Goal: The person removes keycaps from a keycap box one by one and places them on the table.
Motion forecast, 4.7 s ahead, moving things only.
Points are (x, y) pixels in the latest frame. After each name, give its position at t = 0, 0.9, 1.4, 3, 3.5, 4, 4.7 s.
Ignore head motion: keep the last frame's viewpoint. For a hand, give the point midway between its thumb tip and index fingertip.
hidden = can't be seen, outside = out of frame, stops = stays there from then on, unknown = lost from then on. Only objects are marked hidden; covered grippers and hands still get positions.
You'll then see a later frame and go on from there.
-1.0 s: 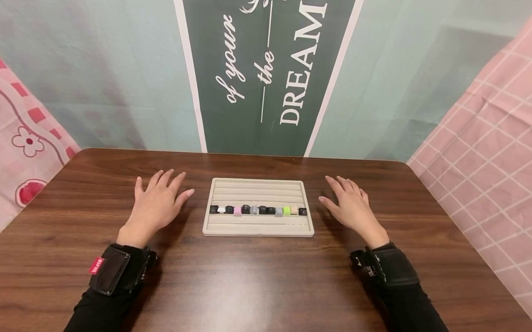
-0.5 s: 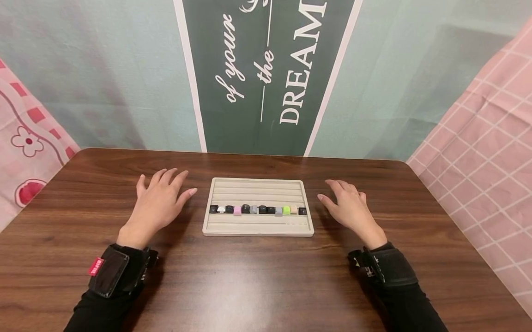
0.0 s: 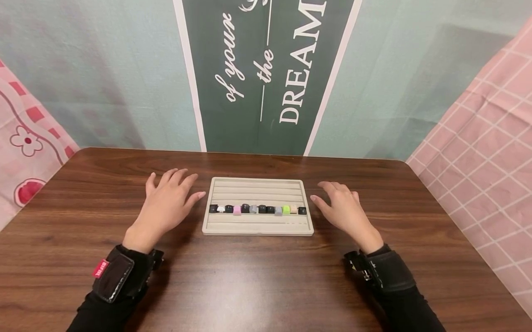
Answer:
black keycap: (214, 208) (214, 208) (214, 207) (215, 207) (214, 207) (212, 212) (212, 229)
left hand: (202, 186) (216, 210) (216, 211) (215, 210) (213, 211) (211, 218) (211, 232)
right hand: (322, 192) (314, 217) (316, 224) unknown

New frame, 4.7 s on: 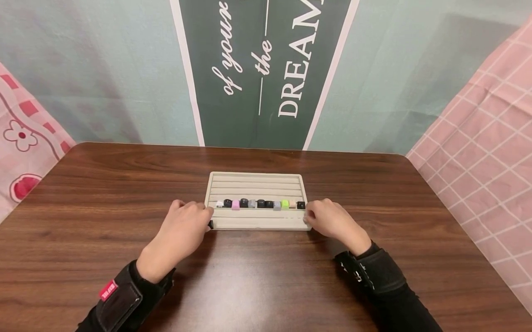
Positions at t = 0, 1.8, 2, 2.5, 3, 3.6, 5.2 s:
black keycap: (210, 224) (207, 235) stops
left hand: (209, 228) (206, 235) (206, 234) (206, 234) (207, 230) (210, 221) (221, 205)

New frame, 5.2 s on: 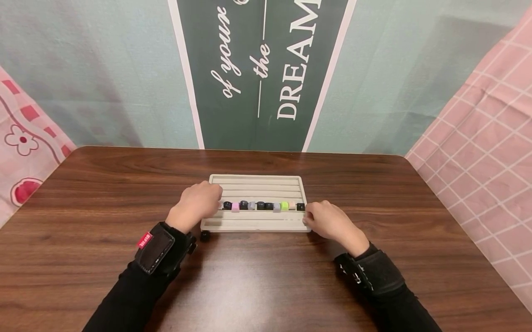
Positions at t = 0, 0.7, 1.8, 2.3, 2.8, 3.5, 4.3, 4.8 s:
white keycap: (220, 205) (220, 206) (220, 205) (219, 206) (219, 205) (219, 207) (218, 216) (216, 225)
left hand: (221, 207) (219, 204) (219, 204) (216, 206) (215, 206) (216, 206) (219, 219) (215, 227)

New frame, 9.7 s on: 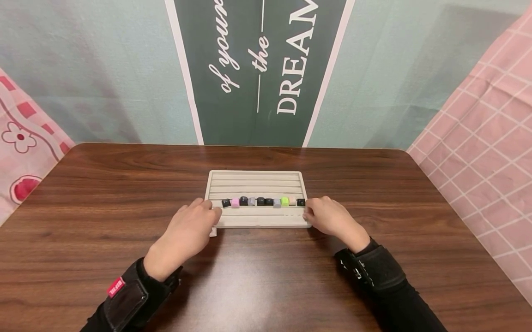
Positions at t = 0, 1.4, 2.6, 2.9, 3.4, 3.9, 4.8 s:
black keycap: (226, 202) (226, 202) (229, 202) (229, 202) (230, 202) (229, 202) (224, 214)
left hand: (212, 227) (221, 210) (227, 201) (227, 200) (227, 201) (224, 201) (220, 214)

